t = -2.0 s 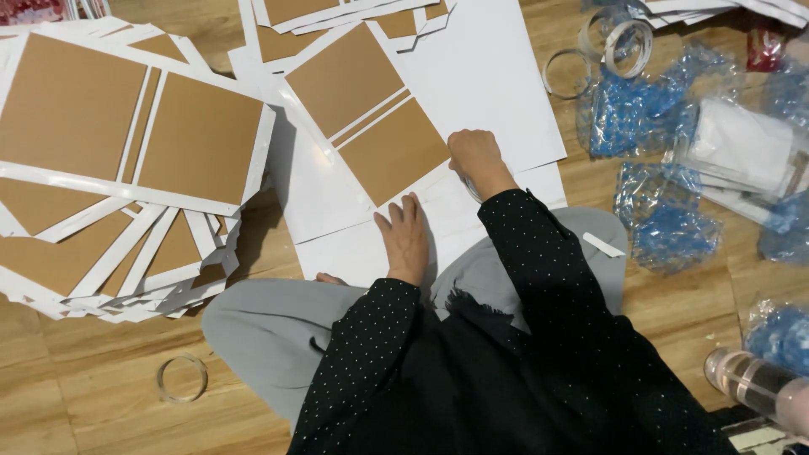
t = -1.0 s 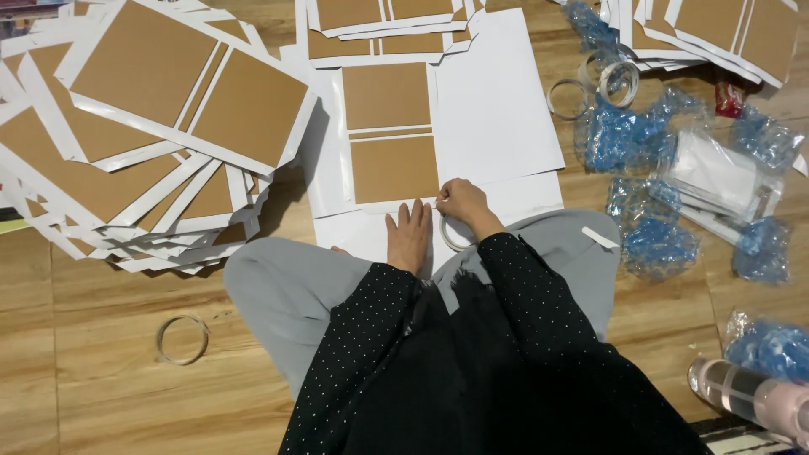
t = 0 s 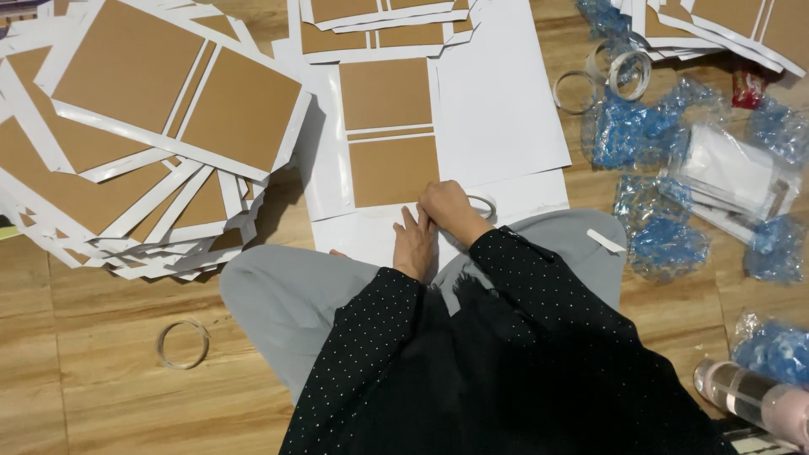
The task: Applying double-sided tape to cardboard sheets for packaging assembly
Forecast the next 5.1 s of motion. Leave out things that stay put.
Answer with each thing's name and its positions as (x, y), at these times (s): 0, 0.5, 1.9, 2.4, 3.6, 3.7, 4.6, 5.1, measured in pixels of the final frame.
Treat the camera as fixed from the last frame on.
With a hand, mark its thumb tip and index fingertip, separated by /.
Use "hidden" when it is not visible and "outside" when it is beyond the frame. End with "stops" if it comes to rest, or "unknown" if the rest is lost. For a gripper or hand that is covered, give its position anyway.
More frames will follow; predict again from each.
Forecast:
brown cardboard cover sheet with white border: (391, 133) (390, 132) (394, 131) (391, 133) (428, 133) stops
white double-sided tape roll: (479, 209) (483, 198) (477, 235) (475, 240) (482, 219) (476, 217) (454, 217) (442, 223)
left hand: (426, 239)/(430, 213) (424, 238)/(430, 215) (401, 214)/(363, 195) (364, 206)/(342, 215) (363, 135)/(319, 111) (396, 151)/(381, 133) (428, 203)/(425, 206) (371, 196)/(374, 193)
right hand: (434, 202)/(432, 202) (436, 202)/(436, 207) (434, 201)/(452, 171) (435, 209)/(451, 180) (487, 167)/(469, 175) (481, 170)/(466, 176) (440, 198)/(444, 195) (417, 198)/(421, 196)

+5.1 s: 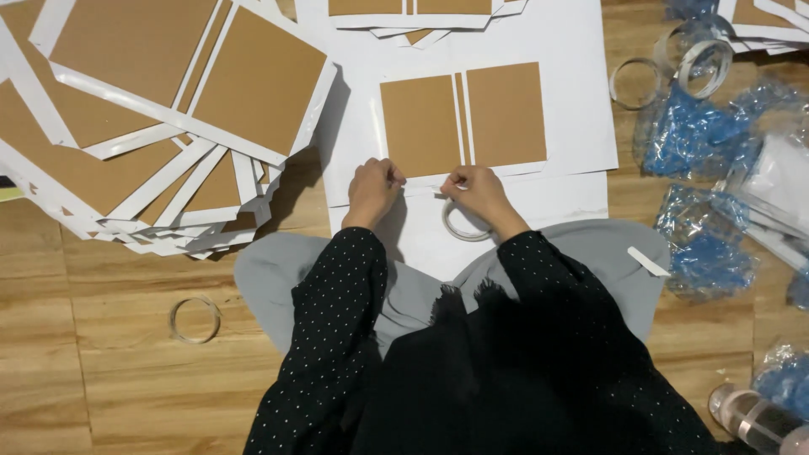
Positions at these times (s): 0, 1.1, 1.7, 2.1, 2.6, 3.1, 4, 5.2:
white double-sided tape roll: (468, 219) (434, 216) (434, 216) (435, 216) (460, 215) (504, 183) (584, 178) (565, 188)
right hand: (444, 189)/(448, 187) (412, 186)/(417, 183) (413, 185)/(417, 184) (417, 183)/(420, 182) (426, 184)/(436, 156) (472, 168)/(484, 162) (557, 157)/(564, 153) (556, 151)/(558, 158)

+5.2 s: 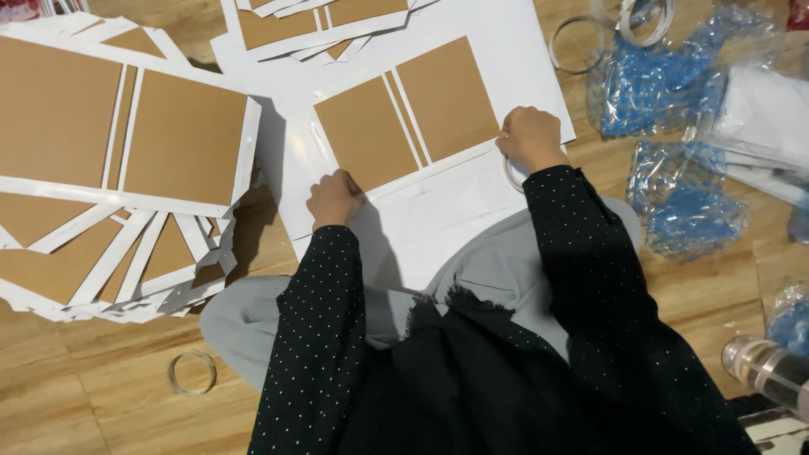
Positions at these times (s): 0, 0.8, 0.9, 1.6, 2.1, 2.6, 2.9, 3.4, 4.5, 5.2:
brown cardboard cover sheet with white border: (407, 120) (370, 130) (376, 128) (388, 129) (387, 128) (388, 127) (388, 127) (388, 132) (395, 137) (349, 98)
white double-sided tape roll: (522, 172) (473, 203) (479, 200) (491, 195) (492, 197) (527, 172) (502, 195) (475, 235) (477, 237) (476, 227)
left hand: (360, 198)/(349, 191) (389, 218)/(358, 188) (380, 217)/(348, 190) (466, 220)/(463, 176) (466, 217)/(466, 176) (466, 217)/(464, 183) (465, 217)/(465, 174) (377, 187)/(338, 170) (357, 180)/(330, 176) (320, 142)/(301, 149)
right hand: (505, 136)/(508, 142) (460, 167)/(463, 162) (467, 165)/(471, 161) (476, 171)/(482, 165) (470, 170)/(479, 163) (474, 163)/(471, 162) (475, 133)/(495, 132) (429, 197)/(458, 156) (440, 211)/(450, 178) (443, 192)/(442, 176)

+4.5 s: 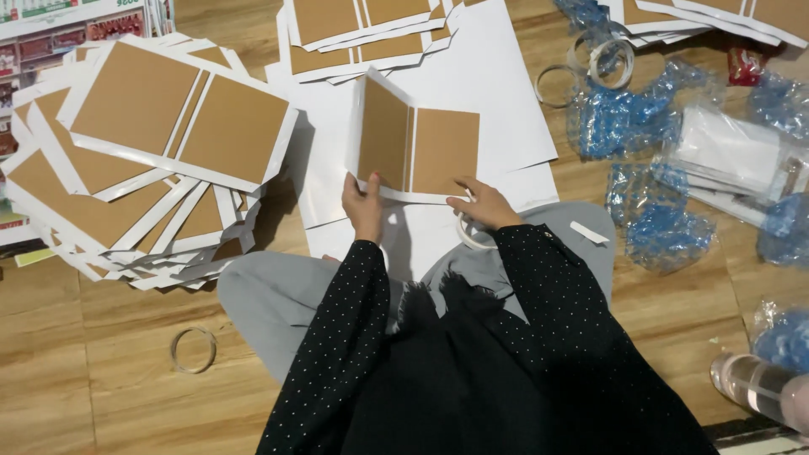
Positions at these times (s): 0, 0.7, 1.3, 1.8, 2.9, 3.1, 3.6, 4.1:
brown cardboard cover sheet with white border: (411, 148) (379, 99) stops
white double-sided tape roll: (477, 230) (476, 224) (477, 220) (475, 224) (461, 203) (463, 220) (421, 228) (417, 219)
brown cardboard cover sheet with white border: (186, 114) (194, 112) (215, 106) (235, 104) stops
left hand: (375, 177)/(351, 175) (350, 134)/(334, 138) (320, 139)/(316, 145) (347, 176)/(343, 173) (381, 216)/(384, 204) (381, 214)/(384, 204) (418, 217)/(414, 210) (414, 216)/(410, 212)
right hand: (445, 201)/(455, 179) (448, 188)/(449, 180) (452, 186)/(452, 188) (449, 191)/(450, 192) (467, 182)/(467, 167) (462, 192)/(459, 183) (418, 211)/(409, 200) (414, 208)/(405, 196)

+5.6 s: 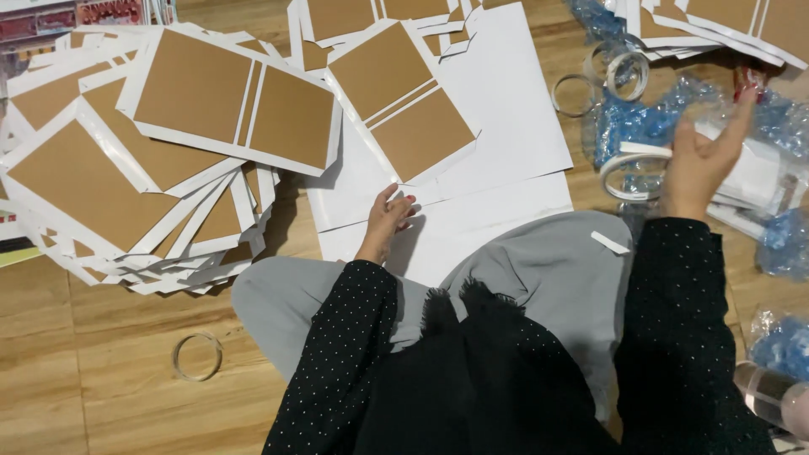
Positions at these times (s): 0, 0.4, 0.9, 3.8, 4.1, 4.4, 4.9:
white double-sided tape roll: (633, 176) (622, 223) (655, 441) hidden (736, 97) (630, 147) (460, 197)
left hand: (412, 199)/(396, 186) (413, 203)/(400, 187) (441, 223)/(430, 196) (438, 236)/(432, 200) (435, 237)/(430, 202) (435, 236)/(430, 202) (429, 240)/(427, 215)
right hand: (685, 122)/(760, 92) (658, 169)/(705, 134) (644, 400)/(631, 380) unknown

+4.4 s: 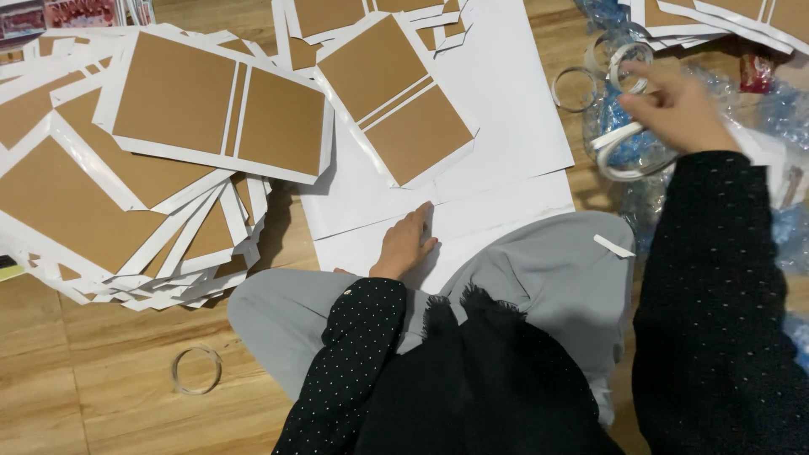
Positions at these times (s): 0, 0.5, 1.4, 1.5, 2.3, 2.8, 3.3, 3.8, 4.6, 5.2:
brown cardboard cover sheet with white border: (396, 101) (396, 99) (410, 183) (410, 183) (410, 183) (410, 183) (410, 183) (410, 183) (410, 183) (395, 125)
white double-sided tape roll: (637, 153) (459, 199) (448, 245) (447, 245) (453, 263) (450, 263) (445, 262) (444, 264) (447, 259) (450, 226)
brown cardboard cover sheet with white border: (235, 110) (235, 110) (235, 110) (235, 110) (244, 115) (237, 94) (271, 85) (345, 95) (67, 158) (67, 158)
left hand: (434, 242)/(428, 206) (428, 245)/(425, 219) (438, 234)/(436, 224) (436, 231)/(433, 221) (325, 186)/(305, 201) (275, 156)/(253, 143) (282, 170)/(265, 155) (307, 158)/(292, 137) (336, 176)/(344, 164) (400, 219)/(412, 206)
right hand: (617, 101)/(618, 61) (443, 171)/(440, 142) (434, 225)/(433, 214) (431, 224)/(429, 215) (441, 231)/(439, 228) (438, 234)/(436, 229) (431, 236)/(429, 230) (432, 239)/(430, 232) (433, 230)/(431, 235) (429, 205)/(430, 201)

